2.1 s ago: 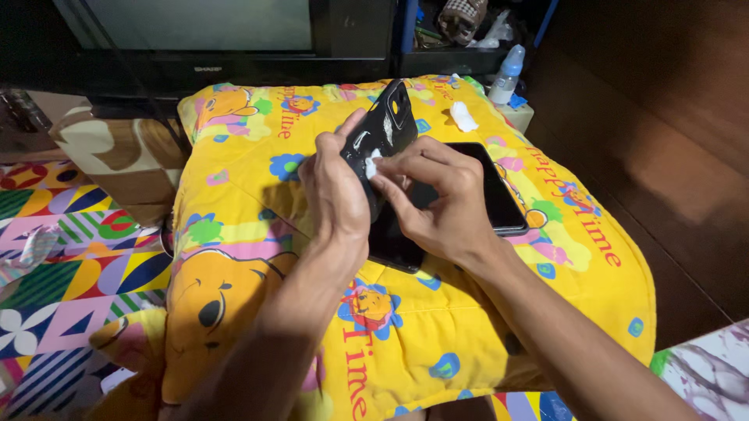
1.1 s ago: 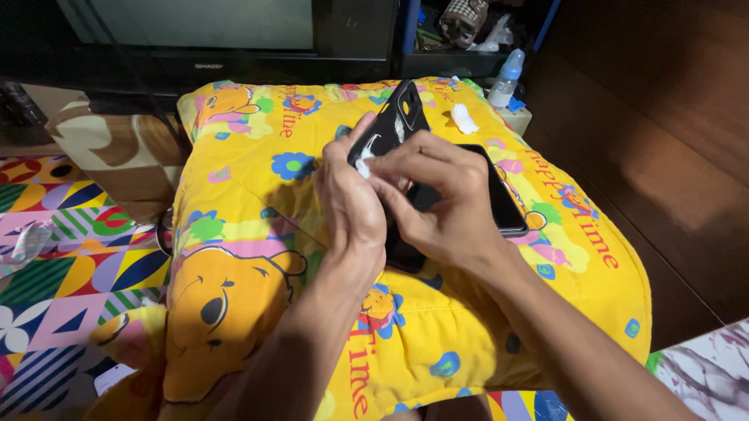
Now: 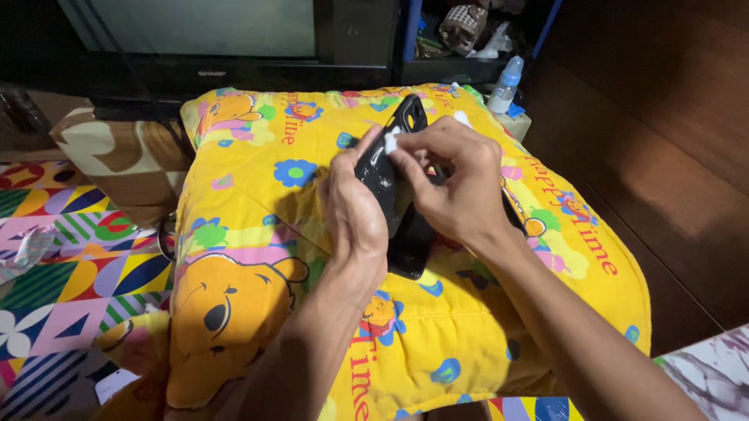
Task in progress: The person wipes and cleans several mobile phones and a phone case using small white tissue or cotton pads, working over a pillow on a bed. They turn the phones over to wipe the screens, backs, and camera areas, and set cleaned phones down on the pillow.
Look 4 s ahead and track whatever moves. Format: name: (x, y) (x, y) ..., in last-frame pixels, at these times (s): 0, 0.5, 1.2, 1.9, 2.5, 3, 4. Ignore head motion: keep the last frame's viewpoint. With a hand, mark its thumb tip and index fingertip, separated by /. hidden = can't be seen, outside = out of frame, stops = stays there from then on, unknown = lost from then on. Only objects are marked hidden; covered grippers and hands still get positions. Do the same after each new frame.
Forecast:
black phone case with printed back: (390, 161) (390, 170) (394, 140) (387, 160) (398, 167) (409, 173) (412, 160)
crumpled white cotton pad: (391, 141) (389, 128) (351, 171) (392, 214) (459, 139) (458, 137) (394, 184)
left hand: (343, 149)/(381, 123) (349, 152)/(385, 130) (329, 146)/(385, 124) (324, 150)/(369, 125) (327, 151)/(392, 143) (353, 158)/(369, 159) (366, 135)/(436, 162)
right hand: (397, 154)/(399, 139) (396, 140)/(397, 124) (371, 188)/(356, 166) (407, 227)/(397, 210) (462, 150)/(467, 135) (459, 152)/(462, 134) (414, 203)/(405, 183)

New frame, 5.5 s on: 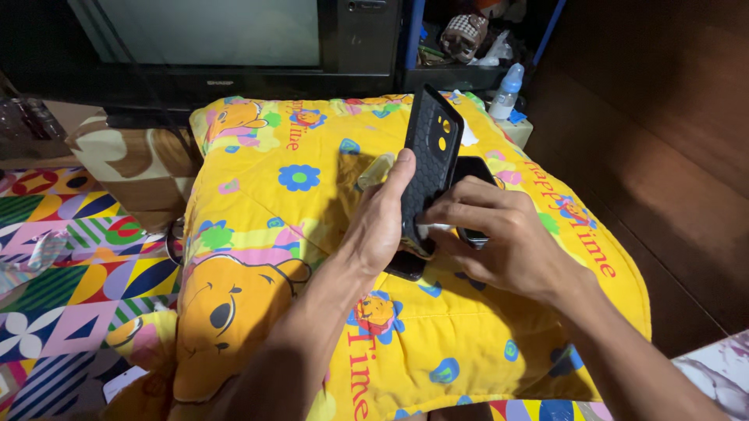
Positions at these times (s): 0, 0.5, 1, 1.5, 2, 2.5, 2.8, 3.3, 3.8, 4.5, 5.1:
black phone case with printed back: (429, 167) (445, 188) (446, 194) (447, 196) (433, 171) (444, 182) (446, 191) (443, 180) (443, 172) (444, 175) (450, 174)
crumpled white cotton pad: (426, 228) (473, 147) (478, 150) (462, 175) (420, 231) (458, 176) (464, 166) (438, 196) (419, 228) (426, 219) (433, 215)
left hand: (405, 150)/(435, 160) (430, 160)/(460, 203) (432, 166)/(460, 212) (434, 171)/(454, 217) (409, 158)/(442, 172) (418, 160)/(457, 187) (431, 164)/(461, 200) (420, 168)/(449, 175) (415, 159)/(435, 161) (416, 162)/(450, 172) (421, 162)/(454, 178)
right hand: (444, 245)/(427, 223) (472, 156)/(475, 140) (481, 157)/(480, 144) (470, 187)/(472, 177) (436, 247)/(430, 236) (464, 188)/(466, 174) (473, 174)/(475, 167) (445, 206)/(448, 202) (436, 249)/(431, 234) (441, 241)/(431, 220) (446, 239)/(435, 216)

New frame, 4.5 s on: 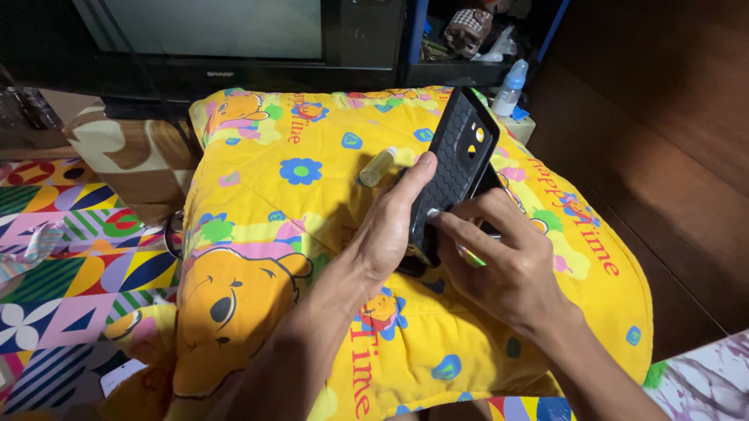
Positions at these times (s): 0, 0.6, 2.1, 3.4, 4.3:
black phone case with printed back: (453, 171) (459, 169) (439, 159) (442, 178) (389, 181)
crumpled white cotton pad: (433, 215) (440, 212) (414, 227) (465, 140) (483, 140)
left hand: (424, 157)/(458, 168) (429, 157)/(462, 174) (406, 145)/(439, 165) (420, 154)/(456, 193) (364, 149)/(386, 178)
right hand: (448, 238)/(439, 216) (453, 235)/(443, 212) (443, 247)/(429, 231) (477, 152)/(476, 137) (490, 147)/(492, 139)

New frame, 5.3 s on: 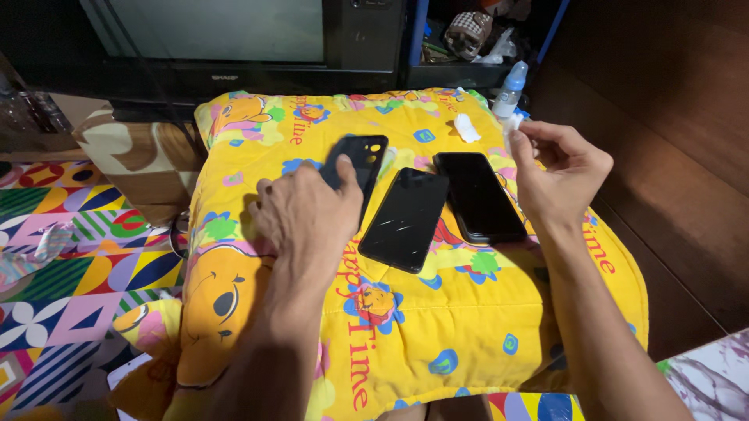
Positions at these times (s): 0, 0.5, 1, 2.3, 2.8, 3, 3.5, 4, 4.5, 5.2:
black phone case with printed back: (351, 173) (333, 178) stops
crumpled white cotton pad: (513, 126) (523, 127) (524, 128) (546, 130) (539, 134) (535, 137) (536, 139) (530, 143) (543, 137) (582, 143)
black smartphone with silver edge: (480, 196) (480, 196) (480, 196) (501, 194) (493, 202) (493, 202) (494, 200) (493, 207) (499, 201) (508, 185)
left hand: (344, 163)/(314, 187) (446, 232)/(397, 154) (433, 238)/(384, 162) (493, 239)/(474, 135) (451, 155)/(447, 142) (437, 146)/(431, 135) (441, 144)/(453, 138) (453, 142)/(440, 140) (480, 144)/(457, 143) (495, 118)/(477, 135)
right hand: (519, 132)/(522, 126) (528, 132)/(531, 128) (529, 130)/(534, 129) (553, 131)/(557, 130) (545, 137)/(549, 135) (540, 141)/(544, 137) (541, 142)/(545, 141) (537, 148)/(541, 144) (549, 140)/(551, 139) (588, 141)/(600, 126)

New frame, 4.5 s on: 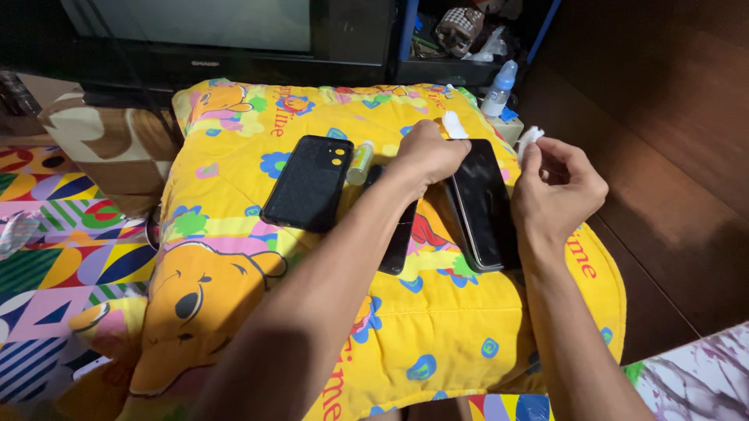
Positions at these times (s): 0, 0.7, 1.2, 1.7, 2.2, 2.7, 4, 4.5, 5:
crumpled white cotton pad: (529, 140) (568, 147) (536, 142) (480, 145) (465, 142) (448, 154) (469, 151) (423, 229) (452, 173)
black smartphone with silver edge: (482, 205) (490, 189) (441, 177) (411, 184) (412, 179) (412, 180) (420, 193) (416, 185) (422, 191)
left hand: (466, 145)/(444, 143) (482, 119)/(464, 136) (433, 103)/(431, 119) (397, 151)/(408, 152) (410, 148)/(410, 127) (398, 124)/(416, 138) (414, 142)/(429, 144) (403, 137)/(405, 130) (415, 144)/(422, 140)
right hand: (535, 143)/(538, 142) (574, 145)/(587, 131) (537, 140)/(538, 131) (480, 158)/(485, 134) (463, 155)/(467, 133) (458, 167)/(456, 154) (481, 160)/(478, 148) (452, 257)/(432, 231) (480, 197)/(463, 175)

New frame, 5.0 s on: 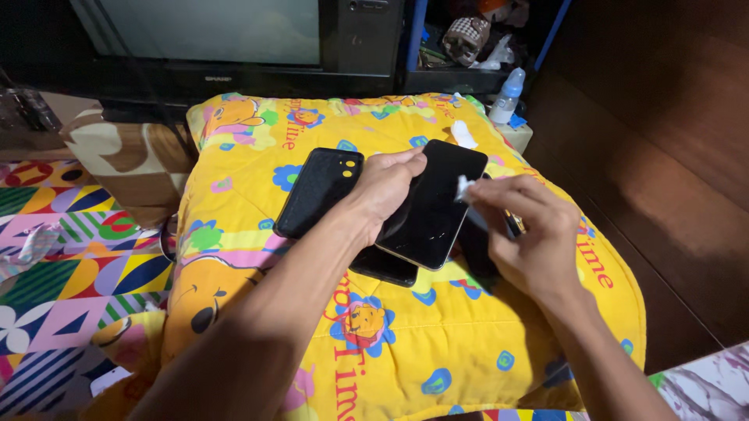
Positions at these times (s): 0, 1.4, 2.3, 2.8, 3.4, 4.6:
crumpled white cotton pad: (463, 187) (420, 256) (438, 275) (383, 255) (435, 251) (447, 224)
black smartphone with silver edge: (433, 203) (429, 201) (441, 205) (439, 197) (441, 209) (447, 212)
left hand: (425, 157)/(432, 153) (420, 154)/(421, 142) (429, 159)/(429, 148) (426, 158)/(430, 147) (431, 162)/(435, 151) (441, 162)/(445, 146)
right hand: (492, 211)/(474, 189) (463, 297)/(428, 260) (481, 322)/(438, 276) (423, 288)/(388, 257) (478, 284)/(440, 251) (480, 245)/(454, 224)

